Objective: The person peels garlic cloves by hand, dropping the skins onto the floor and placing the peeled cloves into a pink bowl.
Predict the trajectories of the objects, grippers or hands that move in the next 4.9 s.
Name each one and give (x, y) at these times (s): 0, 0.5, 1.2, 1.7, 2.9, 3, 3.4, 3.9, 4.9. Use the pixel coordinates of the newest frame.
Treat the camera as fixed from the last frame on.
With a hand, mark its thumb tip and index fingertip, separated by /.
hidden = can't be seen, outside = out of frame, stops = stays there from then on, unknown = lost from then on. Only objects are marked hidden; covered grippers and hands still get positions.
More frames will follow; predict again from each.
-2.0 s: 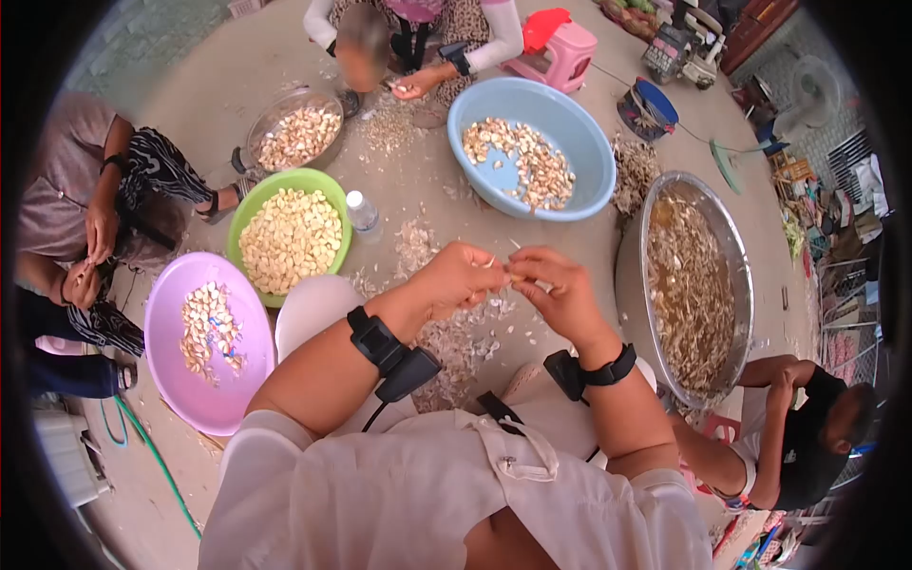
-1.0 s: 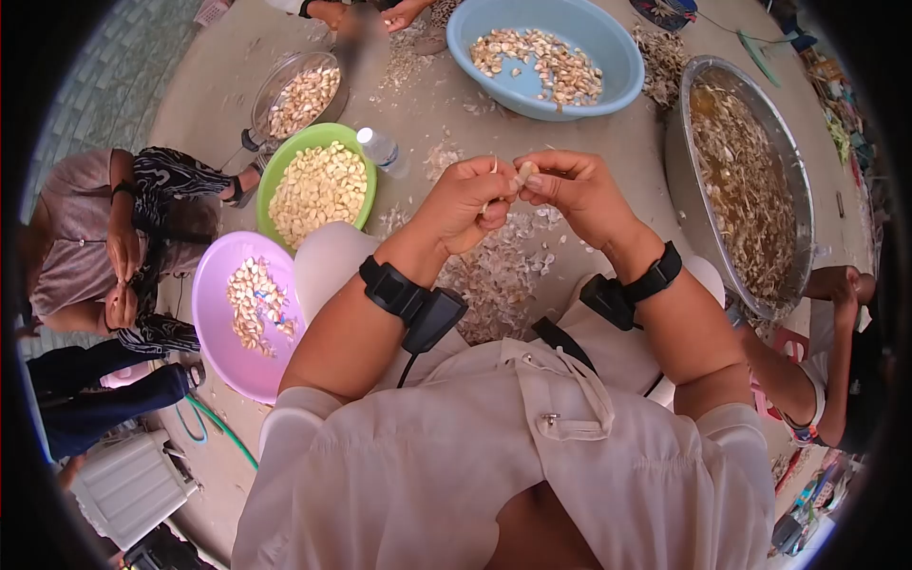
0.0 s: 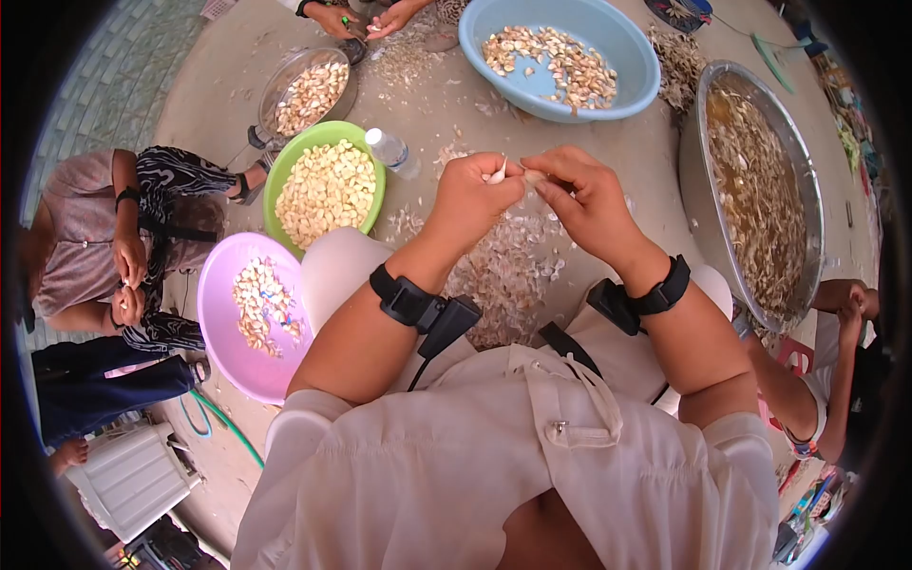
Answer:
garlic clove: (533, 177) (545, 175) (543, 191) (545, 175) (548, 195) (551, 191) (552, 181) stops
handful of unpeeled garlic cloves: (494, 175) (487, 210) (500, 192) (507, 193) (499, 188) stops
left hand: (522, 183)/(522, 183) (513, 182)/(519, 180) (525, 198)/(530, 199) (530, 201)/(531, 202) (540, 192)/(539, 190) (537, 192)/(538, 187) (534, 188)/(536, 182) (533, 187)/(533, 185) (521, 197)/(523, 196)
right hand: (543, 184)/(531, 164) (562, 177)/(550, 156) (546, 199)/(543, 187) (547, 184)/(534, 161) (548, 213)/(543, 185) (548, 210)/(543, 181) (553, 200)/(540, 169) (548, 196)/(541, 171) (562, 180)/(540, 168)

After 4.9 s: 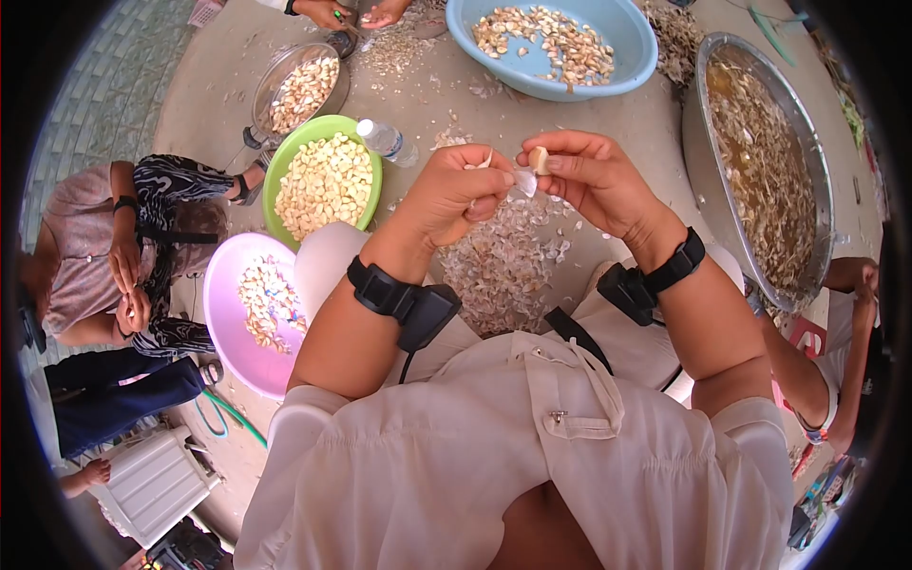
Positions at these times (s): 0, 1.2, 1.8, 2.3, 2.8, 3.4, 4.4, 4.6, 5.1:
garlic clove: (537, 160) (535, 167) (531, 162) (538, 160) (541, 167) (533, 168) (556, 175) (556, 177) hidden
garlic clove: hidden hidden hidden hidden hidden hidden hidden (519, 183) (537, 152)
handful of unpeeled garlic cloves: (482, 164) (484, 158) (482, 157) (477, 160) (487, 165) (486, 162) (495, 201) (502, 205) (485, 188)
left hand: (510, 178)/(512, 176) (516, 165)/(516, 162) (504, 166)/(507, 167) (509, 168)/(510, 168) (529, 169)/(524, 163) (521, 168)/(519, 164) (510, 152)/(527, 150) (518, 144)/(546, 151) (517, 160)/(525, 154)
right hand: (552, 157)/(528, 146) (543, 169)/(525, 154) (545, 167)/(521, 147) (549, 168)/(530, 140) (551, 177)/(534, 157) (541, 182)/(528, 160) (529, 184)/(519, 174) (521, 187)/(510, 174) (551, 160)/(544, 144)

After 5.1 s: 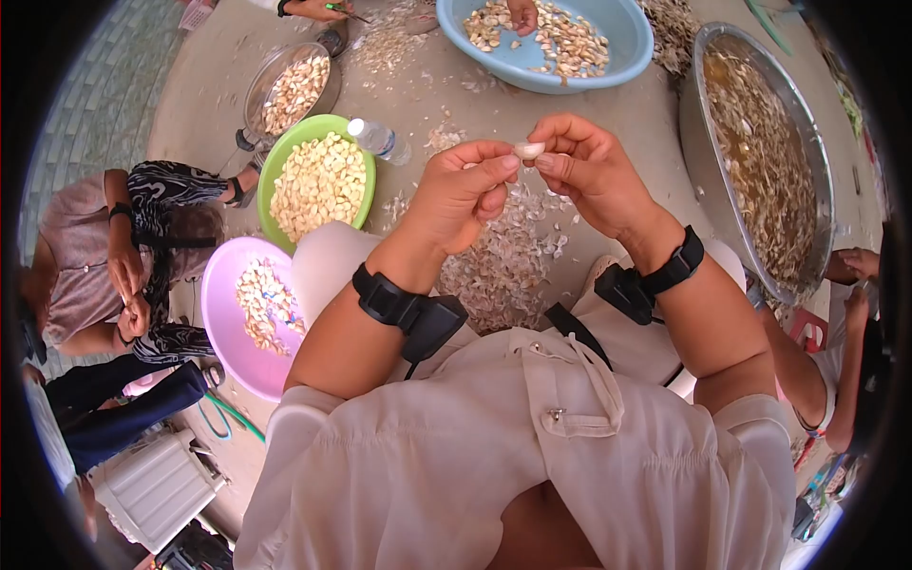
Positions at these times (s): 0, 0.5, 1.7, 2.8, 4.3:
garlic clove: (529, 150) (520, 157) (520, 152) (520, 158) (512, 167)
handful of unpeeled garlic cloves: (476, 188) (458, 170) stops
left hand: (507, 158)/(517, 152) (502, 162)/(506, 159) (503, 166)/(504, 164) (506, 177)/(507, 175) (506, 171)/(503, 168)
right hand: (543, 158)/(535, 142) (527, 171)/(515, 152) (530, 159)/(511, 145) (531, 158)/(509, 155) (519, 181)/(510, 163)

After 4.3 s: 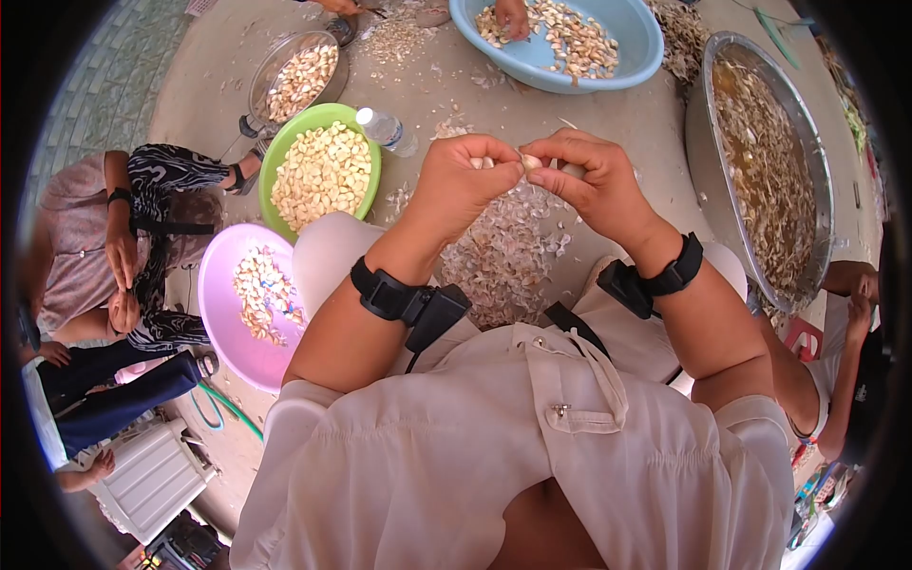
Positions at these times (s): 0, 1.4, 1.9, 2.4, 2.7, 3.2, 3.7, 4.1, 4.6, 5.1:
garlic clove: (530, 162) (543, 148) (550, 150) hidden hidden hidden hidden hidden hidden hidden
garlic clove: hidden hidden hidden hidden (452, 209) (419, 238) (418, 238) (468, 185) (554, 187) (550, 184)
handful of unpeeled garlic cloves: (482, 162) (489, 165) (482, 165) (457, 216) (443, 212) hidden hidden hidden (495, 190) (505, 183)
left hand: (524, 166)/(521, 163) (529, 167)/(529, 160) (522, 168)/(523, 163) (469, 176)/(489, 181) (432, 163)/(470, 160) (413, 185)/(449, 186) (404, 188)/(439, 200) (437, 175)/(459, 179) (542, 193)/(541, 184) (539, 195)/(541, 188)
right hand: (537, 176)/(529, 158) (553, 146)/(538, 129) (561, 140)/(530, 136) (526, 143)/(512, 148) (465, 210)/(452, 195) (436, 239)/(434, 226) (421, 227)/(417, 222) (476, 191)/(473, 202) (563, 190)/(549, 186) (560, 181)/(543, 175)

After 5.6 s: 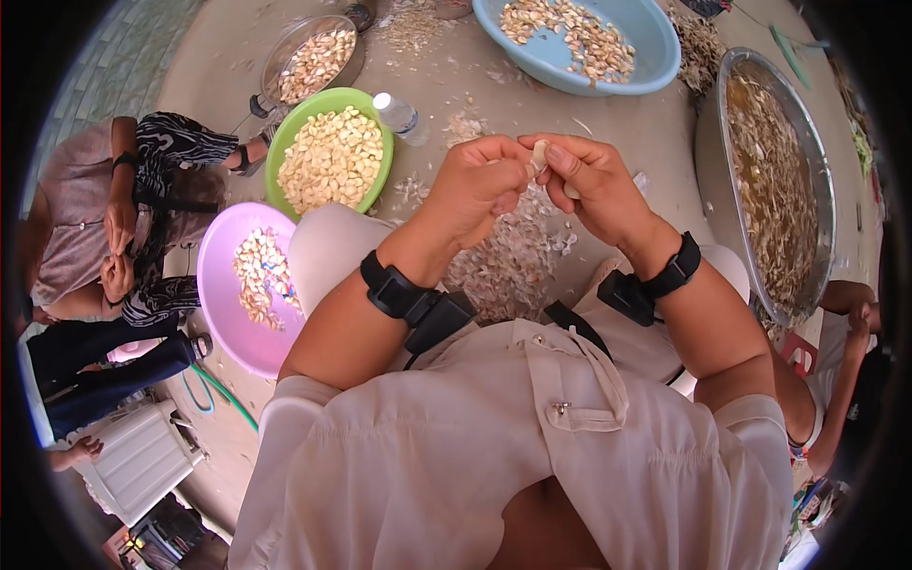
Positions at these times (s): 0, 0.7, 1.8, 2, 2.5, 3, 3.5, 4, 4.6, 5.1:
garlic clove: (539, 155) (532, 161) (546, 171) (547, 171) (554, 157) (543, 163) (542, 169) (539, 200) (547, 163) (533, 172)
handful of unpeeled garlic cloves: (511, 171) (486, 166) hidden hidden hidden (495, 178) (504, 176) (502, 180) (486, 167) (488, 173)
left hand: (529, 166)/(532, 167) (530, 167)/(530, 168) (530, 168)/(529, 165) (527, 168)/(530, 164) (523, 163)/(527, 163) (526, 180)/(526, 177) (530, 179)/(526, 181) (535, 182)/(526, 190) (527, 168)/(530, 162) (516, 178)/(512, 181)
right hand: (549, 150)/(522, 148) (545, 170)/(525, 148) (556, 169)/(535, 154) (557, 171)/(536, 161) (569, 157)/(558, 151) (557, 171)/(545, 166) (555, 171)/(544, 169) (558, 187)/(536, 184) (558, 175)/(540, 159) (542, 176)/(526, 166)

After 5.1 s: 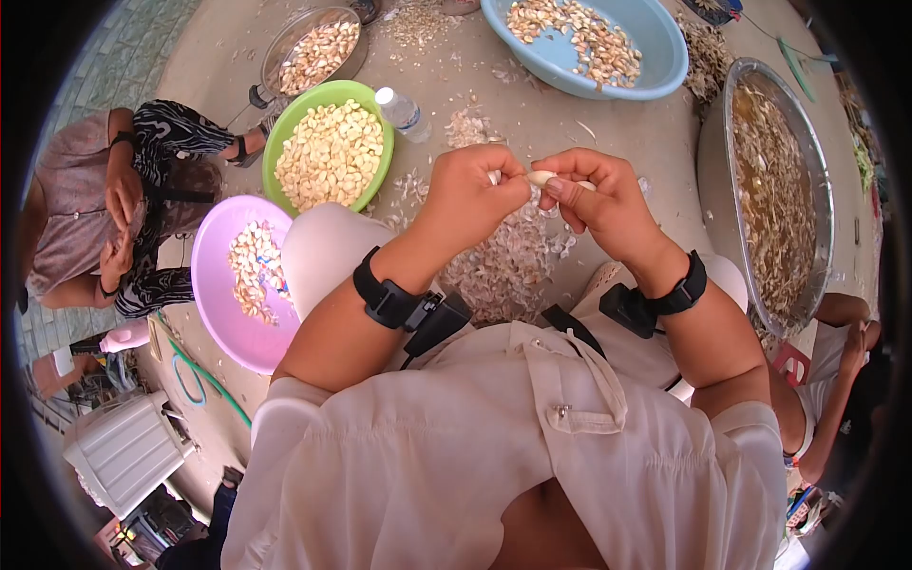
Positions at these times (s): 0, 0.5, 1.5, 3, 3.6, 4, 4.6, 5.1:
garlic clove: (542, 178) (575, 166) (570, 159) (569, 162) (577, 159) (571, 169) (560, 171) (572, 162)
handful of unpeeled garlic cloves: (494, 177) (505, 182) (509, 168) (512, 168) (504, 170) (515, 169) stops
left hand: (523, 184)/(519, 186) (547, 189)/(545, 191) (555, 170)/(554, 163) (545, 176)/(549, 171) (546, 178)/(542, 176) (557, 178)/(554, 169) (543, 176)/(543, 172) (548, 169)/(546, 163)
right hand: (551, 183)/(534, 172) (590, 176)/(565, 155) (575, 169)/(567, 148) (579, 160)/(558, 155) (583, 164)/(563, 150) (575, 178)/(564, 167) (565, 182)/(557, 165) (579, 164)/(564, 154)

